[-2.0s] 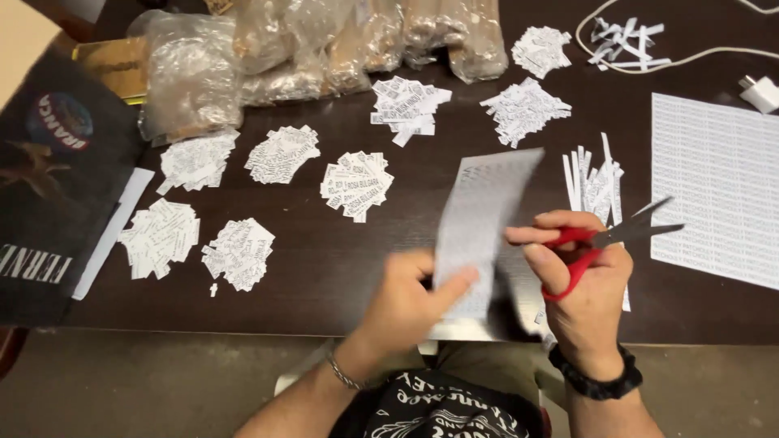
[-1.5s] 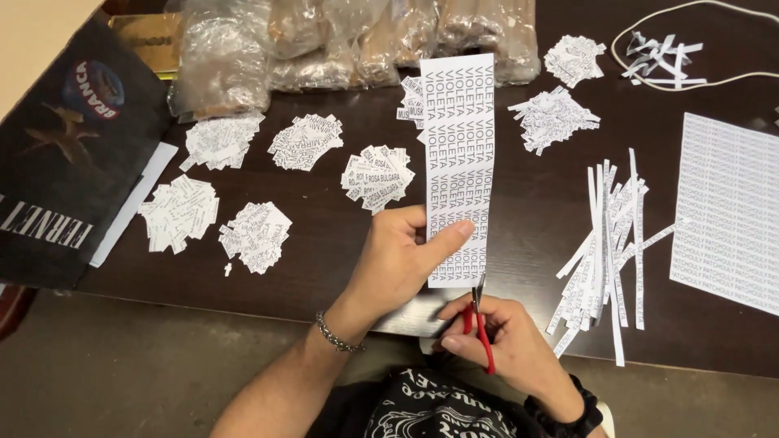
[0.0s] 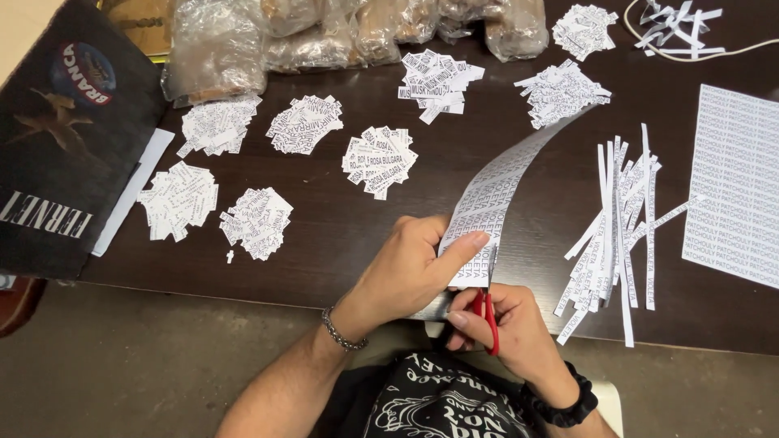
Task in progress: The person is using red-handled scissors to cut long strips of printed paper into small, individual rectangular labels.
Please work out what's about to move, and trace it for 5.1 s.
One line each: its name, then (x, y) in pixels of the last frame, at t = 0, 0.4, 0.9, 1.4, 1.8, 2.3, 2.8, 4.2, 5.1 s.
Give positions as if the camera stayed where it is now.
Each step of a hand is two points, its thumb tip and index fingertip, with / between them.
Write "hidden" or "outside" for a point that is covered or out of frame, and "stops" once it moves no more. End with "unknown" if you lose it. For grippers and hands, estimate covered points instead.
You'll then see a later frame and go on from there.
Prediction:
red-handled scissors: (486, 296) (485, 298) (489, 301) (496, 300) (493, 306) (498, 305) (497, 304) (501, 298) (505, 297)
paper sheet printed VIOLETA: (497, 189) (493, 173) (497, 189) (488, 209) (485, 215) (491, 235) (486, 243) (484, 277) (480, 308)
left hand: (482, 235)/(429, 263) (481, 237)/(435, 267) (485, 253)/(439, 277) (484, 239)/(462, 264) (482, 243)/(446, 269) (486, 259)/(451, 284) (490, 239)/(455, 262) (497, 232)/(442, 246) (493, 256)/(434, 262)
right hand: (448, 313)/(451, 323) (446, 310)/(450, 327) (448, 308)/(457, 332) (454, 317)/(448, 323) (456, 320)/(447, 328) (452, 322)/(451, 323) (451, 326)/(458, 330) (459, 317)/(485, 335) (460, 310)/(458, 307)

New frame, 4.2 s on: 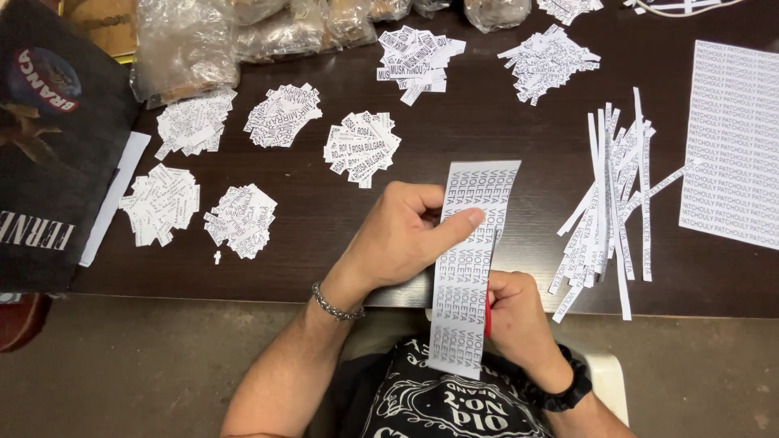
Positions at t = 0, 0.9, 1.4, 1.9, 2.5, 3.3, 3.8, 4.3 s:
red-handled scissors: (491, 282) (494, 282) (492, 282) (498, 279) (530, 187) (511, 250) (488, 269) (490, 271)
paper sheet printed VIOLETA: (467, 265) (465, 296) (464, 300) (466, 319) (458, 223) (428, 108) (462, 175) (466, 167)
left hand: (478, 217)/(422, 236) (477, 242)/(416, 252) (481, 222)/(435, 244) (474, 232)/(462, 252) (456, 163)/(452, 180) (452, 189)/(455, 187) (474, 206)/(425, 233) (478, 210)/(436, 238)
right hand: (449, 304)/(476, 321) (449, 298)/(447, 295) (442, 312)/(452, 310) (441, 295)/(457, 297) (484, 193)/(485, 201) (480, 274)/(473, 272) (455, 295)/(449, 284) (452, 288)/(455, 297)

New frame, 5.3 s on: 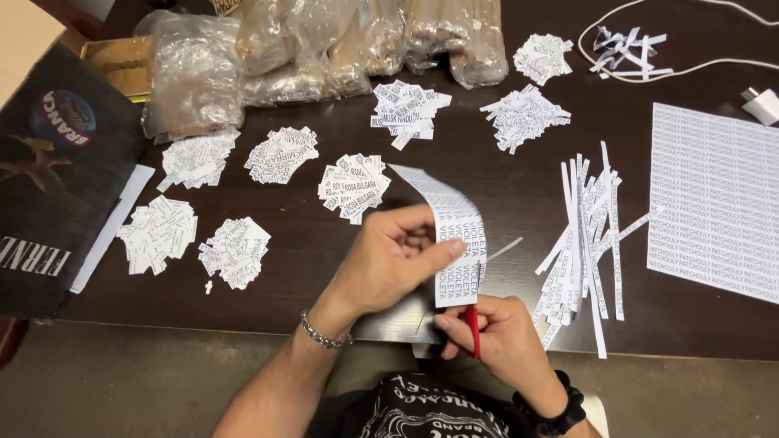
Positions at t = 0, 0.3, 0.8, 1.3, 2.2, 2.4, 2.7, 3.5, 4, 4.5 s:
red-handled scissors: (473, 309) (475, 305) (477, 306) (482, 303) (479, 307) (484, 300) stops
paper sheet printed VIOLETA: (455, 227) (473, 190) (477, 197) (481, 212) (468, 232) (469, 239) (472, 247) (469, 261) (468, 284) (467, 300)
left hand: (460, 249)/(461, 244) (452, 236)/(450, 201) (454, 240)/(451, 205) (458, 252)/(456, 213) (466, 250)/(452, 262) (467, 247)/(416, 267) (467, 251)/(415, 270) (471, 256)/(459, 271) (472, 250)/(419, 269) (474, 265)/(418, 276)
right hand: (437, 320)/(440, 330) (437, 316)/(442, 328) (438, 311)/(446, 333) (445, 309)/(446, 323) (452, 323)/(443, 331) (443, 322)/(446, 323) (446, 314)/(451, 322) (449, 312)/(466, 334) (446, 318)/(458, 333) (446, 319)/(451, 321)

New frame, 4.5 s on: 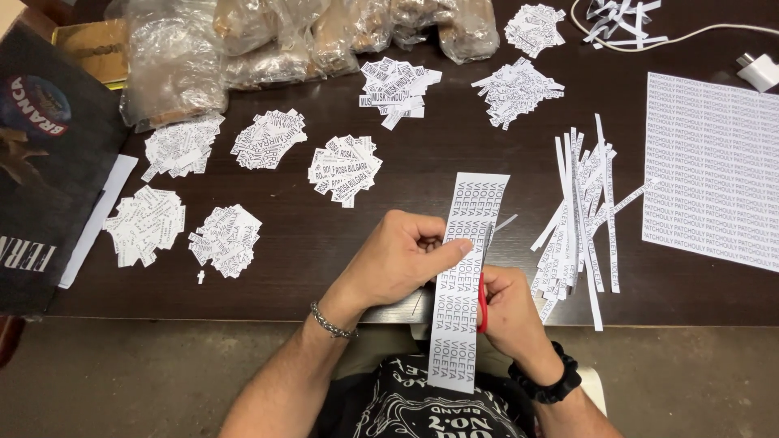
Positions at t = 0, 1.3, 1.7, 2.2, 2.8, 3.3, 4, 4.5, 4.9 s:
red-handled scissors: (482, 280) (479, 278) (474, 278) (473, 258) (535, 198) (471, 277) (465, 280) (465, 276) (468, 273)
paper sheet printed VIOLETA: (463, 280) (455, 304) (449, 300) (447, 287) (472, 198) (425, 113) (443, 132) (448, 130) (454, 139)
left hand: (469, 245)/(412, 258) (465, 233)/(410, 248) (457, 220)/(439, 240) (457, 208)/(447, 227) (469, 227)/(462, 207) (438, 203)/(418, 224) (446, 214)/(407, 241) (451, 211)/(408, 239) (455, 218)/(405, 238)
right hand: (443, 300)/(448, 302) (438, 291)/(450, 303) (441, 297)/(448, 292) (440, 261)/(449, 269) (473, 201)/(494, 182) (440, 302)/(435, 288) (432, 305)/(430, 295) (430, 294)/(432, 302) (432, 290)/(435, 297)

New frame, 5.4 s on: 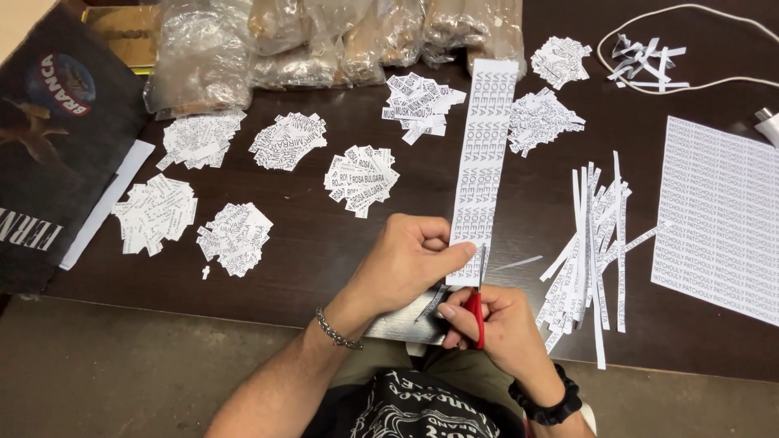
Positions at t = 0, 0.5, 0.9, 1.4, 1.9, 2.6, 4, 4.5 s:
paper sheet printed VIOLETA: (480, 172) (476, 181) (473, 192) (476, 213) (477, 218) (474, 233) (475, 268) (476, 275)
left hand: (473, 247)/(420, 259) (471, 252)/(418, 264) (467, 262)/(413, 271) (469, 246)/(440, 274) (464, 259)/(459, 276) (465, 237)/(460, 253) (473, 240)/(465, 257) (476, 249)/(467, 265)

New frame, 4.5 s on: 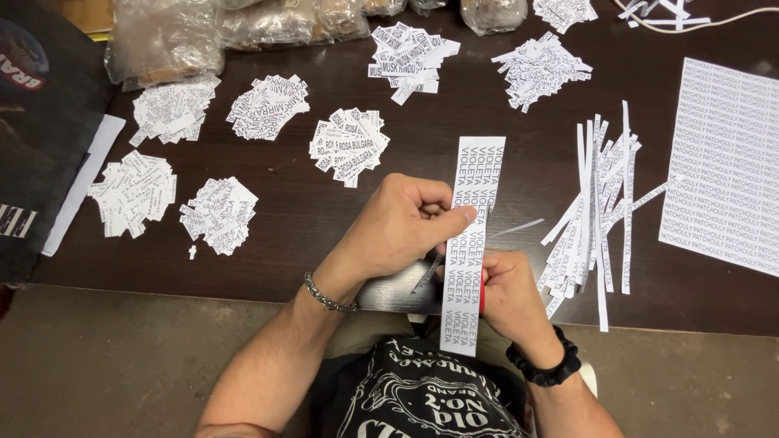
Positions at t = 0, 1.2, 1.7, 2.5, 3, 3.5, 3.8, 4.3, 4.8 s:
red-handled scissors: (483, 268) (487, 268) (488, 262) (538, 222) (541, 238) (475, 292) stops
paper sheet printed VIOLETA: (469, 243) (470, 276) (469, 287) (459, 226) (457, 171) (461, 184) (463, 193) (464, 189) (469, 200)
left hand: (468, 215)/(459, 233) (474, 212)/(466, 228) (477, 226)/(470, 240) (460, 189)/(450, 207) (462, 244)/(458, 248) (472, 224)/(430, 249) (471, 225)/(426, 248) (475, 223)/(434, 247) (477, 231)/(431, 254)
right hand: (438, 280)/(449, 276) (442, 279)/(449, 272) (441, 273)/(446, 262) (479, 227)/(489, 213) (488, 248)/(488, 233) (438, 320)/(433, 299) (438, 316)/(435, 297) (439, 305)/(439, 309) (440, 304)/(440, 304)

